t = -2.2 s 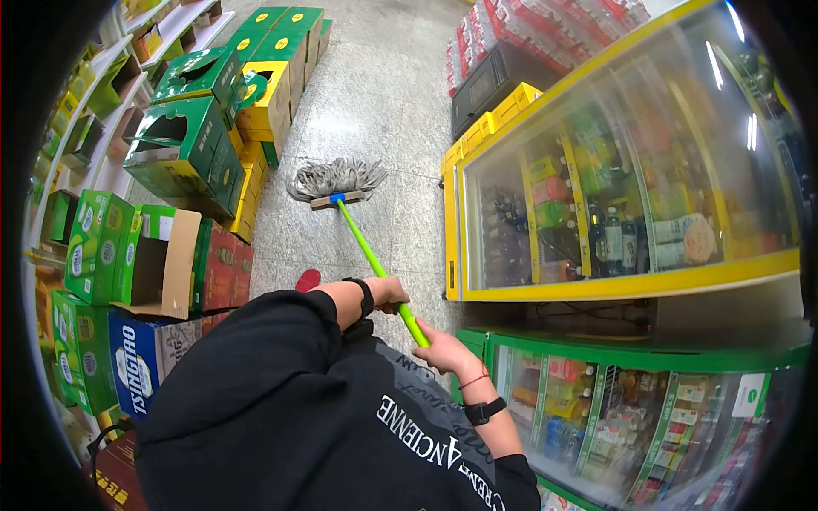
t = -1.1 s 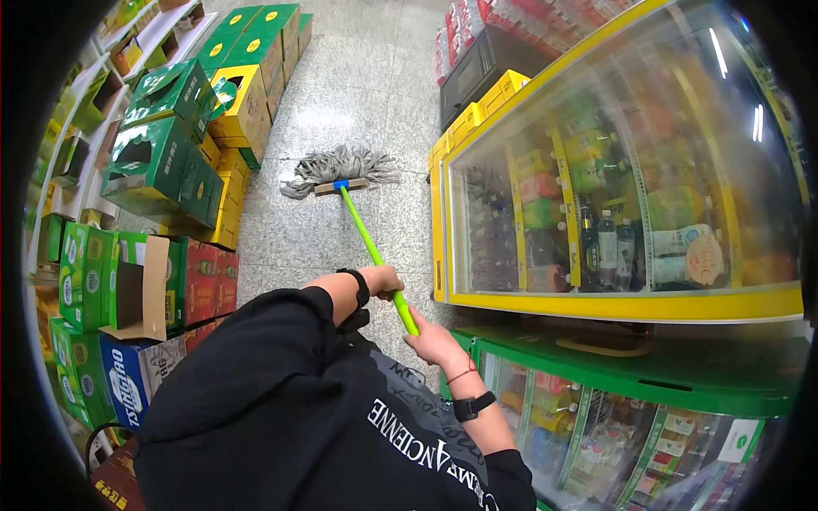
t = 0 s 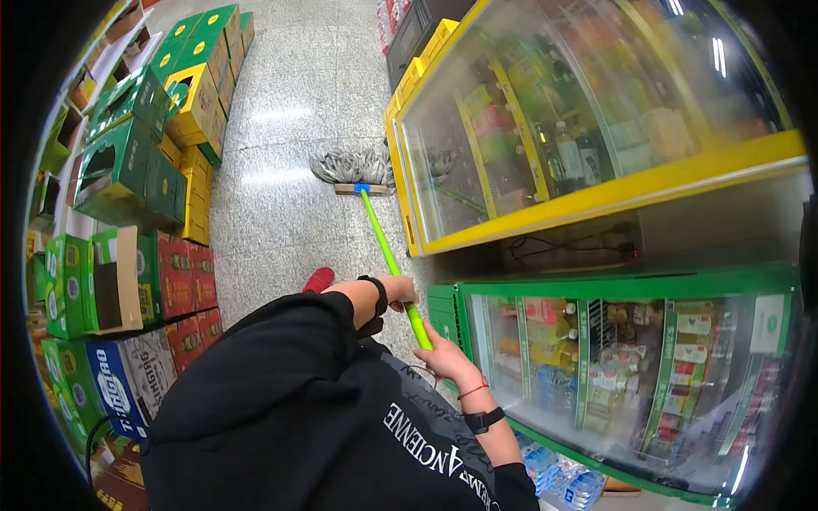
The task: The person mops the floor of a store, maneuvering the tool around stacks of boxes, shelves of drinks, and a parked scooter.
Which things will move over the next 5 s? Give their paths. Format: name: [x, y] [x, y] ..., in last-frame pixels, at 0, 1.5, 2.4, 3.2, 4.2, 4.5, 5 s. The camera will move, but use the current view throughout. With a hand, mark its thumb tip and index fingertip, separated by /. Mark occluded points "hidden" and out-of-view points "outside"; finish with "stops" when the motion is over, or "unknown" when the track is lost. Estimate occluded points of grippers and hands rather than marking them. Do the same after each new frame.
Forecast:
string mop with green handle: [378, 230] [362, 217] [384, 342] [389, 395] [344, 346] [345, 377] [376, 457]
left hand: [417, 301]/[408, 306] [393, 283]/[380, 290] [424, 396]/[406, 394] [424, 434]/[410, 433] [370, 398]/[357, 397] [373, 422]/[361, 421] [404, 489]/[392, 485]
right hand: [417, 353]/[425, 320] [377, 334]/[392, 301] [422, 456]/[429, 423] [422, 489]/[430, 460] [354, 459]/[366, 429] [363, 486]/[374, 456] outside

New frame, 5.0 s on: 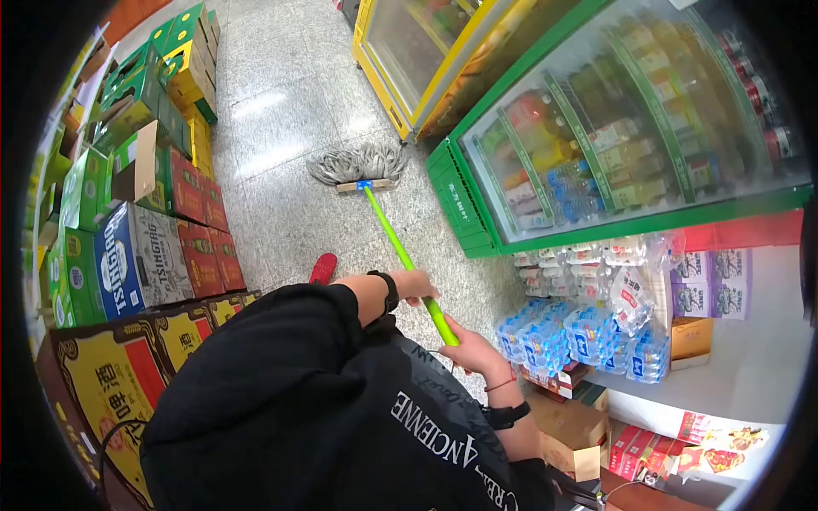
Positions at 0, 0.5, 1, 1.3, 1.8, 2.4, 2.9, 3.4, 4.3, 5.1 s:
string mop with green handle: [386, 225] [380, 252] [326, 221] [299, 220] [320, 253] [385, 318] [368, 332] [312, 339] [393, 411] [475, 430]
left hand: [436, 297]/[421, 299] [431, 312]/[419, 316] [383, 277]/[372, 284] [360, 269]/[350, 279] [391, 293]/[382, 301] [460, 338]/[451, 342] [438, 343]/[433, 348] [380, 357]/[375, 361] [455, 421]/[444, 423] [508, 443]/[496, 439]
right hand: [445, 351]/[447, 314] [434, 377]/[437, 336] [380, 339]/[382, 297] [362, 332]/[361, 292] [415, 356]/[401, 317] [498, 396]/[483, 366] [472, 408]/[456, 376] [400, 428]/[388, 392] [480, 469]/[472, 444] [521, 493]/[521, 471]

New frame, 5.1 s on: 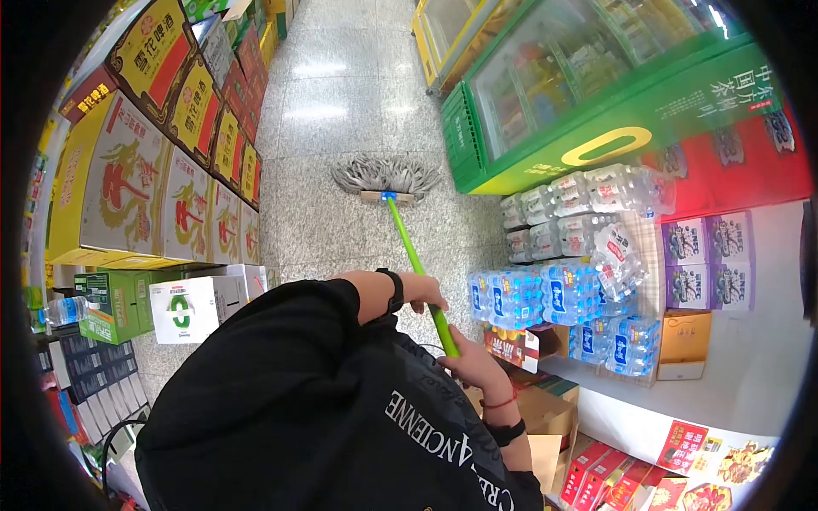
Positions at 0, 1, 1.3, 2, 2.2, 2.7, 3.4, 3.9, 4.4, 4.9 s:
string mop with green handle: [404, 235] [361, 243] [373, 297] [416, 391] [416, 384] [387, 361] [327, 369] [324, 415] [334, 449] [318, 423]
left hand: [445, 309]/[431, 307] [392, 315]/[376, 321] [408, 363]/[394, 363] [430, 442]/[417, 437] [428, 433]/[417, 427] [399, 409]/[386, 410] [356, 427]/[346, 427] [366, 460]/[356, 458] [374, 487]/[363, 481] [349, 459]/[337, 459]
right hand: [444, 360]/[451, 326] [360, 373]/[383, 343] [386, 425]/[406, 393] [409, 494]/[423, 470] [407, 491]/[424, 465] [365, 466]/[384, 439] [321, 485]/[338, 456] outside/[357, 496] outside outside/[336, 497]

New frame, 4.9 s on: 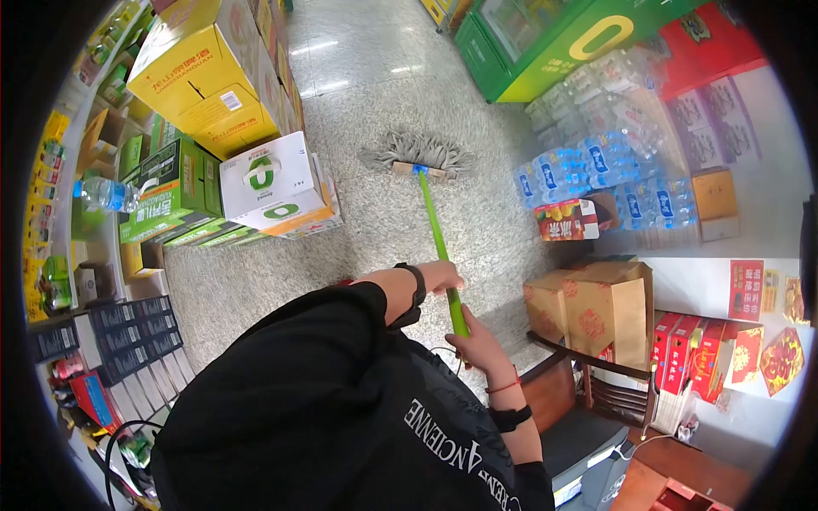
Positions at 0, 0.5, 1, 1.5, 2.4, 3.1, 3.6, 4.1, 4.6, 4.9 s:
string mop with green handle: [432, 213] [400, 202] [387, 260] [375, 373] [301, 347] [269, 373] [261, 434] [195, 445] [150, 408] [123, 389]
left hand: [459, 284]/[445, 290] [424, 284]/[408, 289] [411, 349]/[398, 343] [403, 430]/[393, 418] [324, 410]/[314, 406] [308, 435]/[308, 423] [319, 466]/[317, 457] [258, 467]/[257, 464] [200, 417]/[203, 409] [161, 405]/[164, 403]
right hand: [450, 339]/[463, 305] [394, 338]/[418, 309] [369, 405]/[397, 376] [366, 491]/[388, 463] [279, 450]/[308, 425] [270, 500]/[291, 476] outside outside [186, 494]/[180, 470] [153, 456]/[150, 432]

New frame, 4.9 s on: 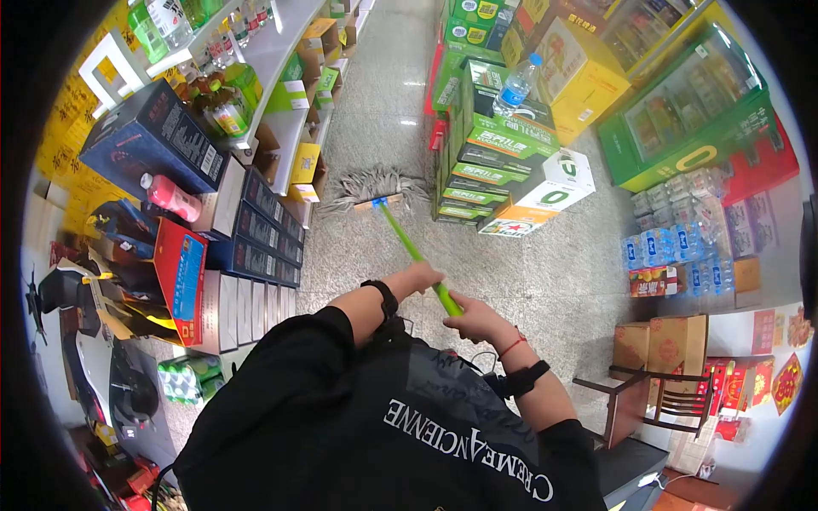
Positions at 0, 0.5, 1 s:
string mop with green handle: [401, 234] [396, 266] [411, 359]
left hand: [444, 278]/[429, 283] [445, 314]/[429, 309] [462, 377]/[459, 371]
right hand: [447, 322]/[450, 291] [447, 364]/[446, 338] [503, 446]/[492, 418]

